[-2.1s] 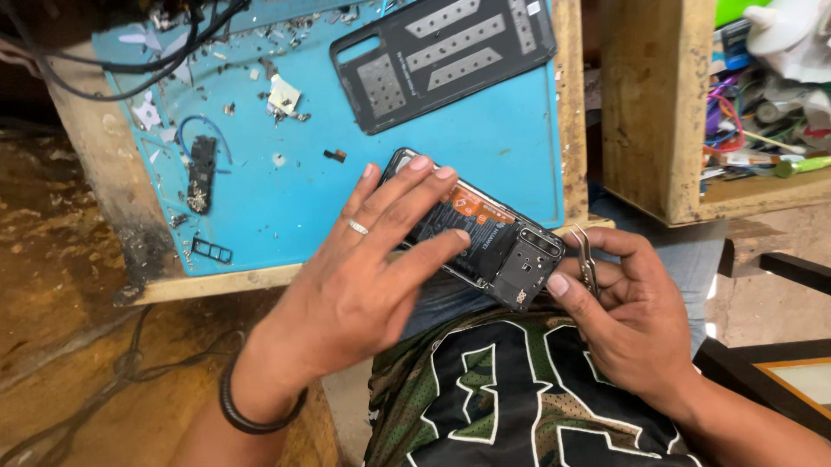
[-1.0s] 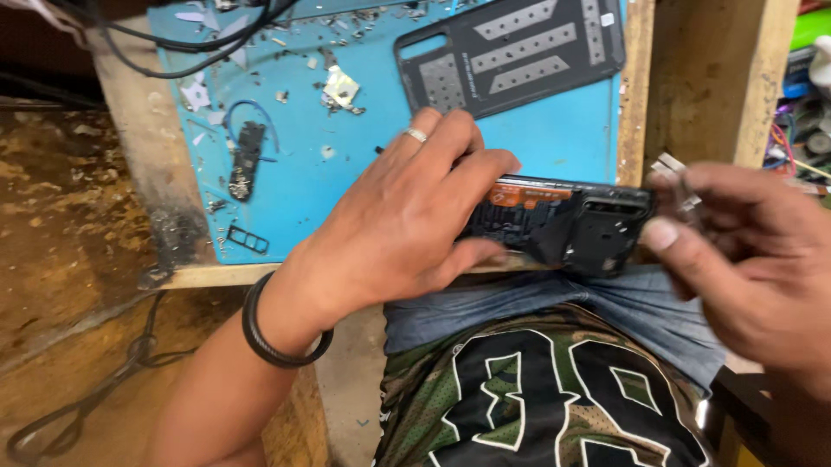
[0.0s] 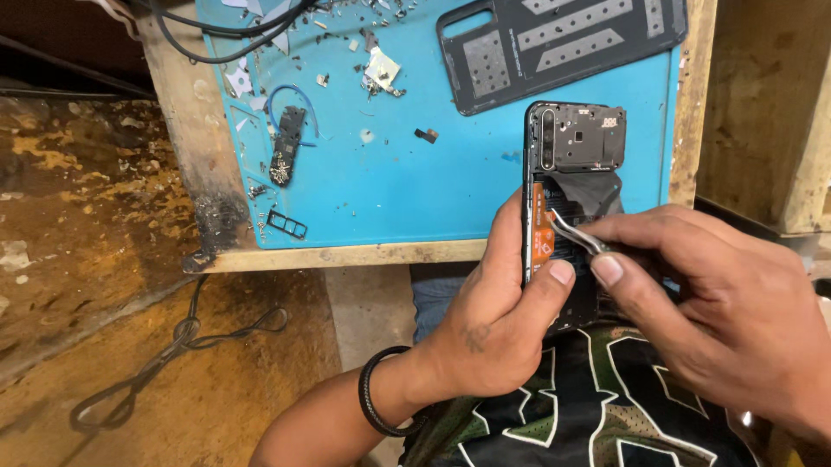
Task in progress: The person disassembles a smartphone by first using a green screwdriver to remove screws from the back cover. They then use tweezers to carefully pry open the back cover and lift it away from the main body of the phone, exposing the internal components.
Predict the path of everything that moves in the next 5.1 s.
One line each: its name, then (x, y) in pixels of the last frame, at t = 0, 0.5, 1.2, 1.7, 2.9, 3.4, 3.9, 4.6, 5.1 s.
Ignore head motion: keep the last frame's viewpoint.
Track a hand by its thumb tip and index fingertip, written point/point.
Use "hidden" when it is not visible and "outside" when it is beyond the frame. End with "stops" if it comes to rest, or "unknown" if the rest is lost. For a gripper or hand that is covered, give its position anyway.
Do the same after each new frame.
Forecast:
curved metal tweezers: (591, 243) (581, 248) (577, 258) (576, 266) (573, 259) (585, 256) (575, 259) (576, 258) (589, 252)
black motherboard cover with camera lenses: (580, 139) (578, 146) (576, 149) (571, 151) (575, 152) (583, 152) stops
left hand: (556, 267)/(551, 184) (556, 278)/(544, 187) (561, 289)/(535, 190) (559, 306)/(527, 198) (564, 314)/(526, 208) (567, 316)/(531, 207) (568, 315)/(532, 207) (569, 314)/(537, 204) (569, 317)/(539, 200)
right hand: (601, 261)/(596, 224) (593, 269)/(587, 230) (588, 281)/(586, 241) (571, 285)/(579, 245) (572, 279)/(584, 243) (586, 273)/(592, 239) (573, 274)/(589, 243) (574, 272)/(593, 243) (585, 263)/(596, 232)

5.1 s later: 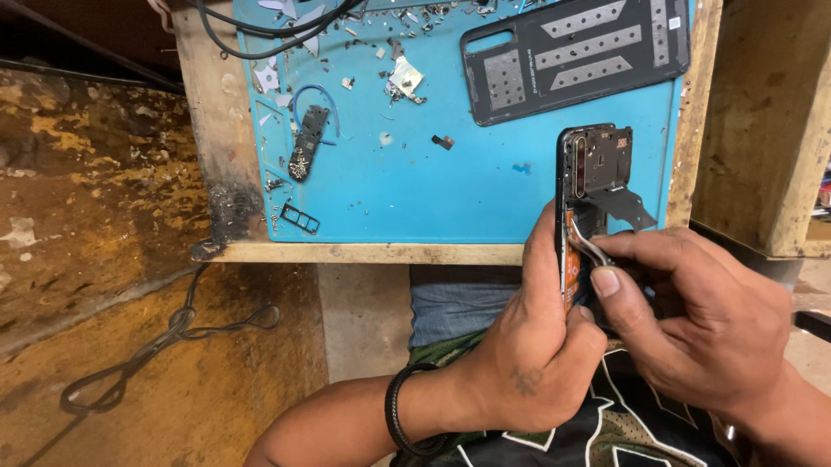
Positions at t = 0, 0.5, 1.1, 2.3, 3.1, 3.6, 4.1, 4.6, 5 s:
opened smartphone body: (587, 227) (588, 227) (588, 224) (598, 231) (606, 263) (608, 262) (602, 263) (601, 261) (596, 259)
curved metal tweezers: (601, 257) (604, 258) (612, 256) (663, 247) (725, 211) (755, 193) (752, 187) (741, 186) (748, 184)
black motherboard cover with camera lenses: (602, 161) (604, 160) (603, 163) (622, 165) (656, 224) (661, 228) (653, 227) (650, 227) (644, 225)
left hand: (581, 318)/(557, 204) (587, 317)/(557, 200) (597, 322)/(549, 198) (574, 267)/(576, 198) (576, 299)/(588, 239) (572, 287)/(592, 236) (569, 283)/(587, 236) stops
right hand: (597, 268)/(608, 238) (599, 269)/(614, 237) (609, 272)/(627, 241) (667, 279)/(674, 249) (633, 264)/(701, 186) (680, 221)/(694, 199) (675, 220)/(685, 197) (666, 205)/(668, 200) (670, 209)/(673, 201)

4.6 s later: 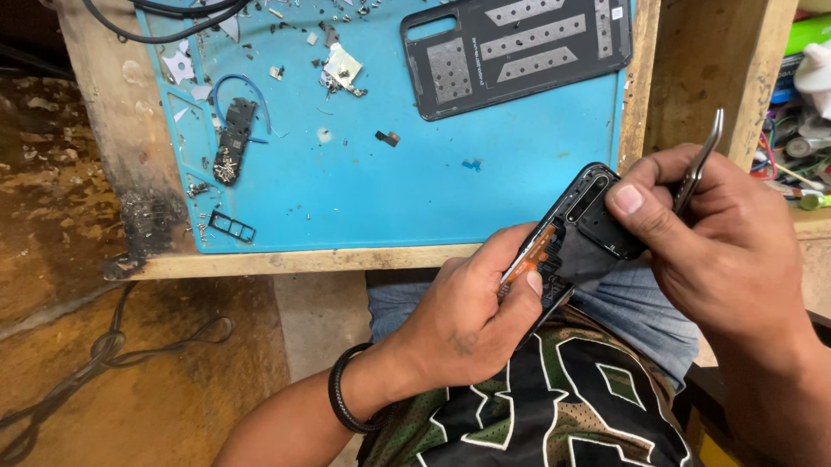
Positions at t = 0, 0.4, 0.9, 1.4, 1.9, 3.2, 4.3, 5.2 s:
opened smartphone body: (565, 253) (560, 251) (560, 252) (562, 254) (560, 254) (556, 250) (541, 241) (504, 208)
curved metal tweezers: (695, 173) (702, 171) (698, 165) (692, 157) (694, 155) (710, 133) (805, 83) outside
black motherboard cover with camera lenses: (610, 215) (605, 214) (610, 214) (616, 213) (614, 214) (635, 197) (726, 155) (697, 116)
left hand: (535, 277)/(550, 224) (535, 275)/(549, 224) (536, 278)/(550, 221) (538, 280)/(555, 223) (537, 279)/(554, 222) (532, 268)/(555, 224) (511, 251)/(540, 224) (485, 285)/(468, 164)
right hand: (625, 193)/(626, 188) (629, 197)/(631, 189) (627, 191)/(632, 179) (645, 185)/(631, 185) (646, 184)/(633, 184) (667, 160)/(650, 165) (782, 114)/(752, 160) (774, 88)/(741, 87)

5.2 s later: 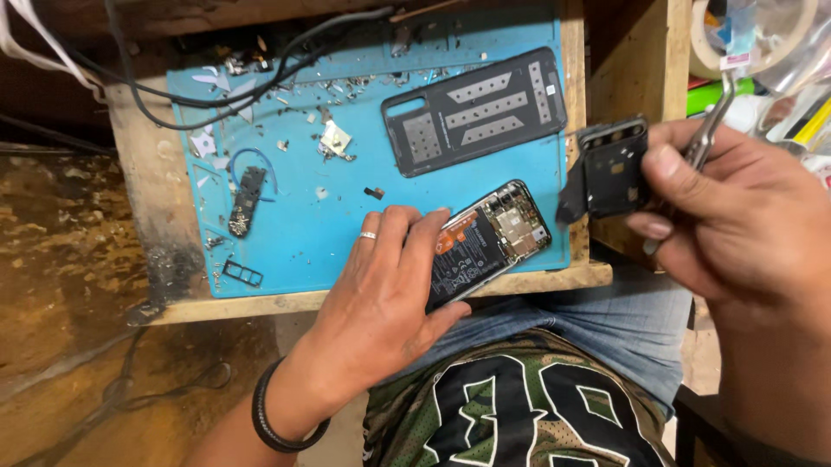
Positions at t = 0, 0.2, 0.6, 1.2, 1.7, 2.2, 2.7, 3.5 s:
curved metal tweezers: (701, 143) (670, 169) (624, 194) (605, 194) (636, 182) (631, 188) (620, 192) (636, 176)
black motherboard cover with camera lenses: (614, 169) (591, 202) (554, 240) (542, 241) (569, 227) (559, 230) (551, 235) (567, 222)
left hand: (462, 314)/(440, 213) (458, 311)/(440, 211) (457, 252)/(455, 221) (482, 222)/(470, 227) (386, 174)/(371, 187) (488, 247)/(478, 226) (483, 243)/(472, 246) (427, 233)/(420, 232)
right hand: (663, 147)/(642, 147) (634, 180)/(606, 179) (588, 218)/(571, 216) (575, 216)/(559, 217) (604, 203)/(587, 209) (598, 205)/(580, 202) (581, 215)/(570, 215) (599, 198)/(583, 199)

